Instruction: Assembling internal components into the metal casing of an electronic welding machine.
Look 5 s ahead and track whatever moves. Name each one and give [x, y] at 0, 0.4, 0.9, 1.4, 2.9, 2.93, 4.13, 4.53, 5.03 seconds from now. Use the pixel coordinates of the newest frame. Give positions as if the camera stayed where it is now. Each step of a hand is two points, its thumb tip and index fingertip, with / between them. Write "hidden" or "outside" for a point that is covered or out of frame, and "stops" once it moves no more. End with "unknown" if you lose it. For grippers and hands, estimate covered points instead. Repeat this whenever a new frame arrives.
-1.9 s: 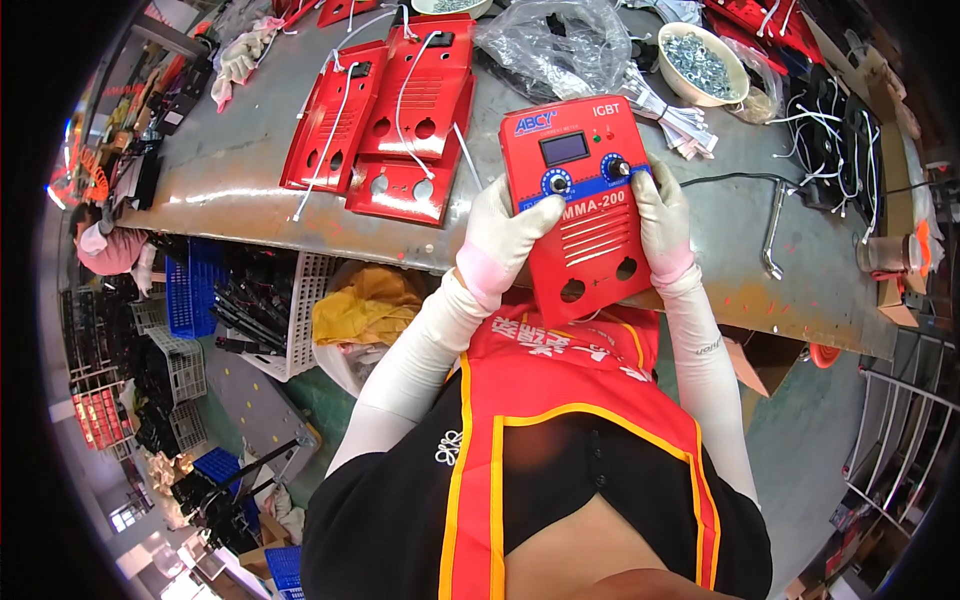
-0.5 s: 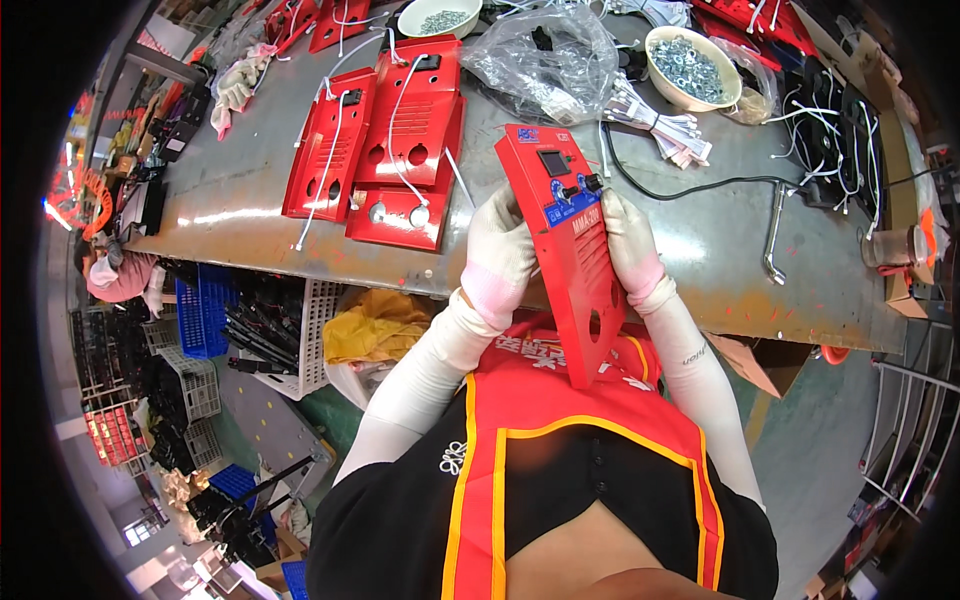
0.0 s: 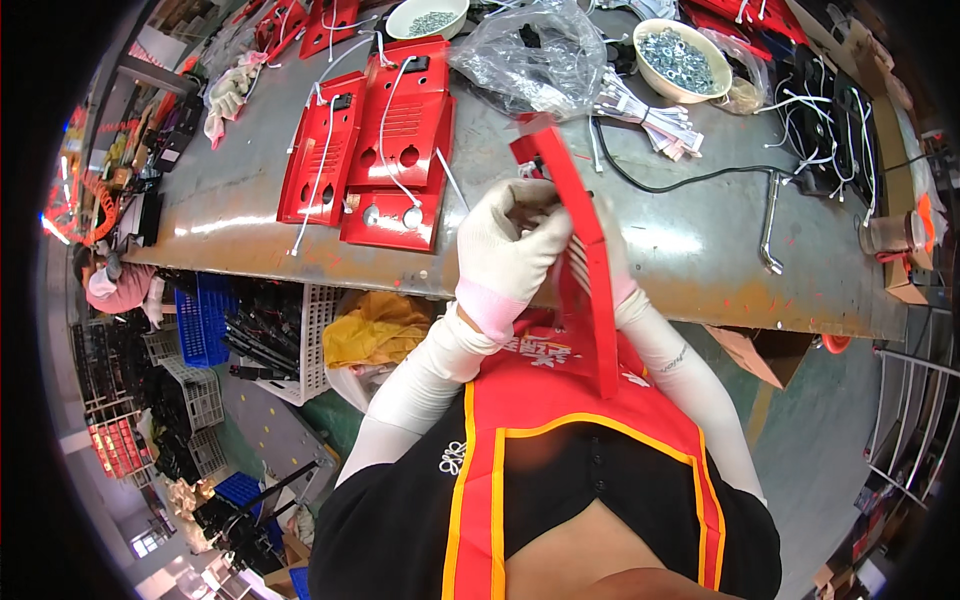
red MMA-200 welder front panel: [582, 252] [552, 247] [555, 257] [564, 254] [500, 244] [497, 246] [546, 255] [536, 227] [532, 257]
L-shaped metal socket wrench: [770, 223] [770, 223] [770, 223] [770, 223] [788, 240] [788, 240] [726, 238] [729, 238] [660, 263]
left hand: [570, 210]/[553, 191] [570, 222]/[551, 197] [578, 236]/[556, 224] [587, 235]/[568, 224] [457, 91]/[489, 141] [455, 86]/[489, 138] [615, 153]/[599, 165] [508, 55]/[532, 122] [525, 85]/[559, 145]
right hand: [566, 213]/[563, 197] [587, 224]/[561, 206] [587, 225]/[571, 200] [587, 231]/[571, 197] [778, 252]/[779, 241] [784, 255]/[780, 244] [739, 257]/[727, 247] [741, 257]/[731, 249] [685, 292]/[676, 263]

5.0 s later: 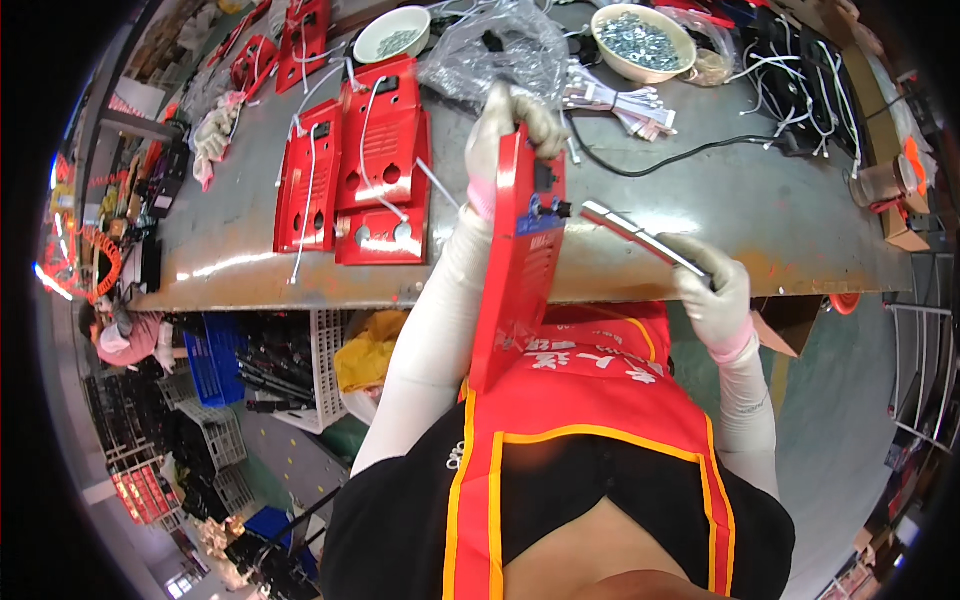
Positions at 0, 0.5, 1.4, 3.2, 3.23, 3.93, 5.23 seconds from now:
red MMA-200 welder front panel: [521, 252] [523, 250] [508, 291] [500, 303] [498, 301] [507, 310] [509, 292]
L-shaped metal socket wrench: [645, 240] [616, 226] [620, 285] [604, 299] [606, 297] [592, 292] [597, 261]
left hand: [491, 86]/[531, 139] [496, 89]/[534, 139] [504, 155]/[541, 208] [495, 152]/[523, 200] [491, 149]/[519, 196] [499, 156]/[537, 214] [499, 126]/[541, 178]
right hand: [679, 268]/[666, 240] [657, 242]/[630, 226] [638, 299]/[620, 269] [634, 318]/[612, 281] [631, 321]/[611, 281] [648, 309]/[624, 283] [656, 257]/[630, 261]

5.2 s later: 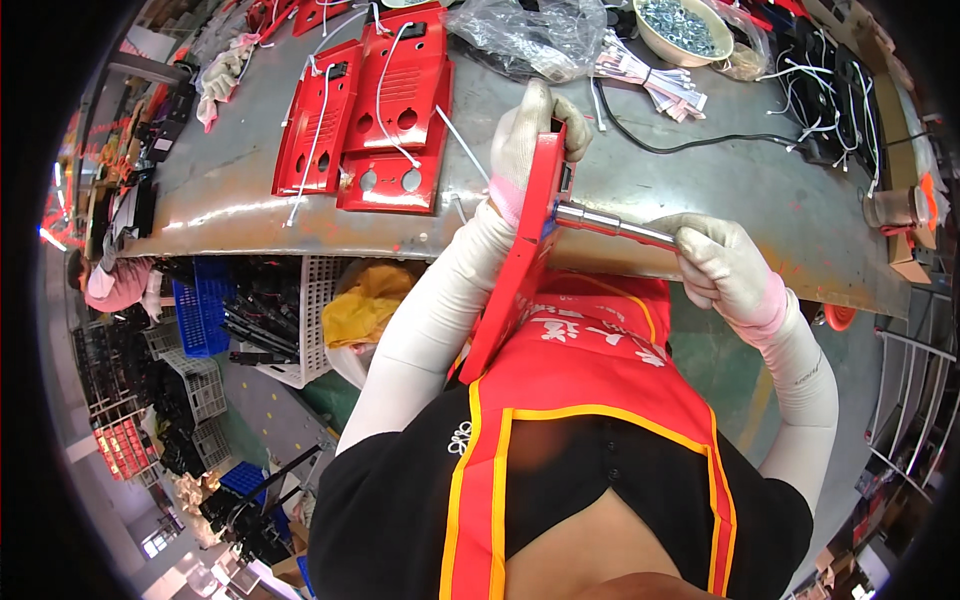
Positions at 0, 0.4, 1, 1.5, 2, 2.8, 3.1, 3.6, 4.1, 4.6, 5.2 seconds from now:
red MMA-200 welder front panel: [522, 252] [524, 254] [520, 237] [512, 247] [507, 229] [507, 243] [500, 225] [567, 224] [567, 239] [558, 237] [566, 243]
L-shaped metal socket wrench: [622, 228] [616, 237] [620, 234] [617, 251] [617, 231] [632, 242] [762, 190] [786, 216] stops
left hand: [532, 80]/[569, 139] [538, 82]/[575, 139] [494, 85]/[526, 142] [495, 85]/[522, 149] [491, 73]/[519, 132] [459, 82]/[499, 142] [424, 73]/[466, 121] [575, 68]/[604, 114] [588, 76]/[615, 126] [581, 79]/[605, 132] [587, 73]/[614, 126]
right hand: [678, 235]/[648, 237] [674, 271]/[655, 240] [655, 271]/[645, 244] [649, 261]/[619, 259] [644, 242]/[610, 234] [668, 273]/[647, 246] [768, 221]/[769, 194] [691, 214]/[698, 188] [607, 201]/[613, 187] [609, 221]/[604, 204] [603, 204]/[608, 196]

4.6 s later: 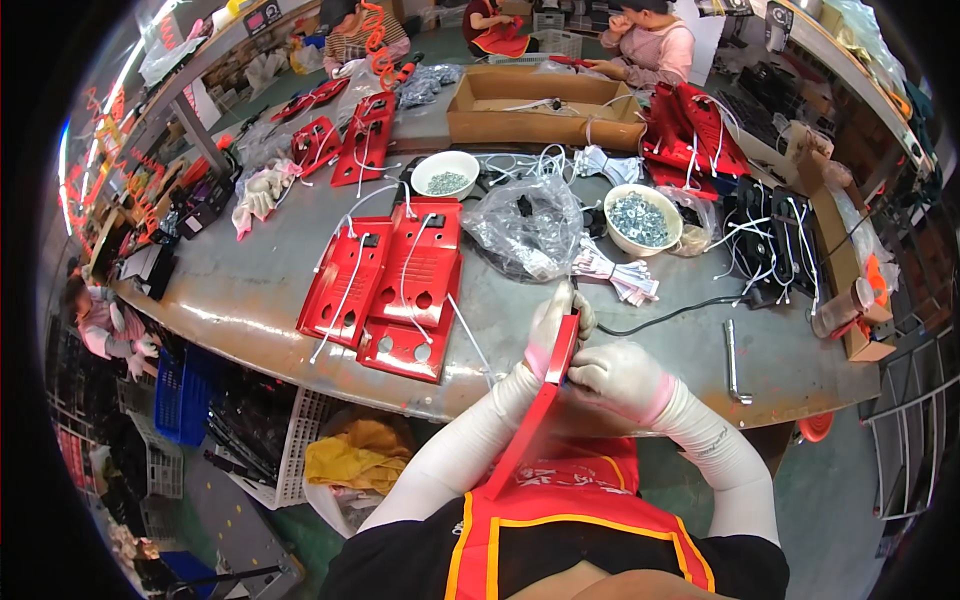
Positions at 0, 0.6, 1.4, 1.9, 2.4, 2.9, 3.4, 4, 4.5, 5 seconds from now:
red MMA-200 welder front panel: [540, 405] [546, 409] [541, 406] [543, 406] [581, 399] [606, 409] [581, 405] [609, 403] [627, 417] [629, 419]
left hand: [562, 280]/[578, 322] [566, 278]/[584, 319] [552, 277]/[574, 322] [546, 281]/[565, 323] [604, 278]/[615, 316] [616, 318]/[626, 315] [597, 361]/[589, 359] [626, 365]/[612, 360] [646, 394]/[633, 382] [641, 396]/[633, 382]
right hand: [580, 391]/[576, 379] [575, 379]/[579, 372] [581, 382]/[576, 364] [569, 384]/[567, 371] [606, 365]/[606, 354] [631, 384]/[630, 368] [602, 365]/[602, 353] [633, 369]/[632, 349] [651, 386]/[651, 378] [647, 390]/[650, 385]

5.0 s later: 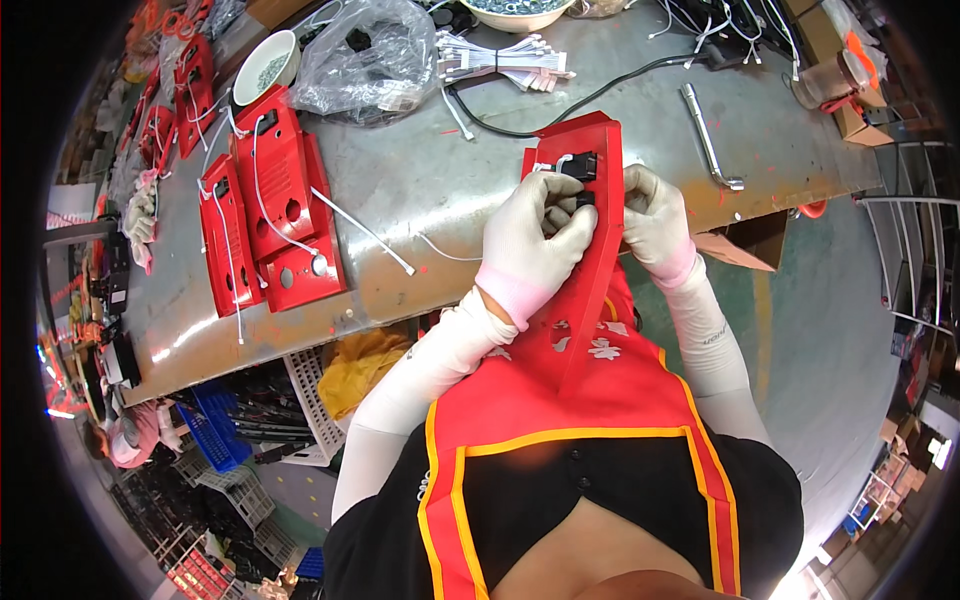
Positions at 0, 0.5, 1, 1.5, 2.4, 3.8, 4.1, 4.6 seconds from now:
red MMA-200 welder front panel: [582, 249] [579, 246] [560, 257] [549, 230] [505, 206] [497, 195] stops
left hand: [588, 213]/[572, 196] [587, 215]/[583, 186] [572, 209]/[560, 193] [555, 189]/[547, 175] [522, 180]/[514, 165] [670, 203]/[669, 193] [681, 171]/[671, 164] [683, 174]/[677, 166]
right hand: [595, 201]/[598, 192] [602, 194]/[601, 188] [580, 204]/[573, 185] [584, 248]/[574, 216] [620, 230]/[596, 217] [741, 196]/[739, 205] [756, 206]/[750, 195] [821, 158]/[816, 154]

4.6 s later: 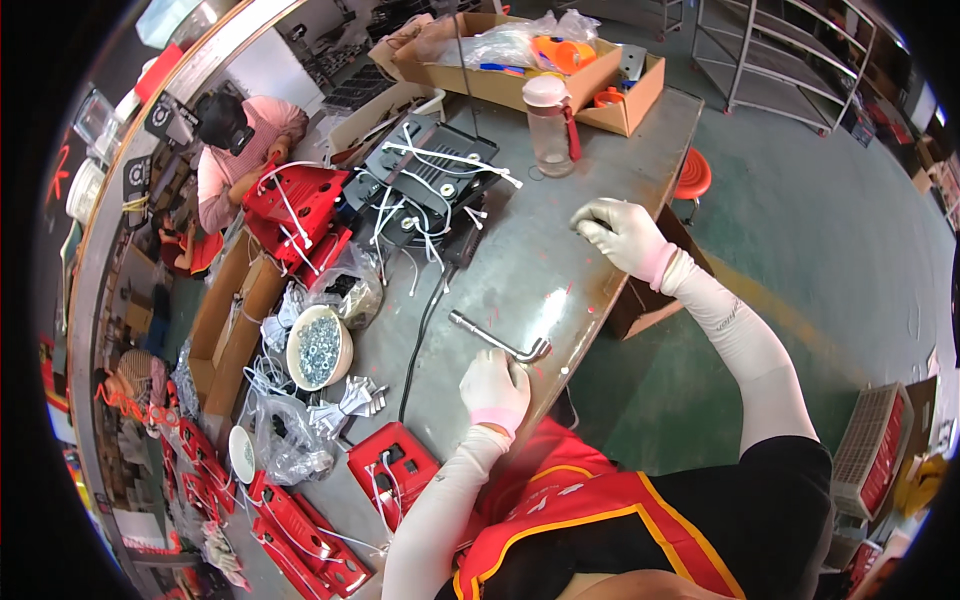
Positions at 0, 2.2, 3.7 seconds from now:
left hand: [513, 365]/[506, 363] [531, 354]/[524, 354] [513, 345]/[508, 342]
right hand: [583, 230]/[579, 229] [513, 37]/[508, 30] [528, 348]/[506, 323]

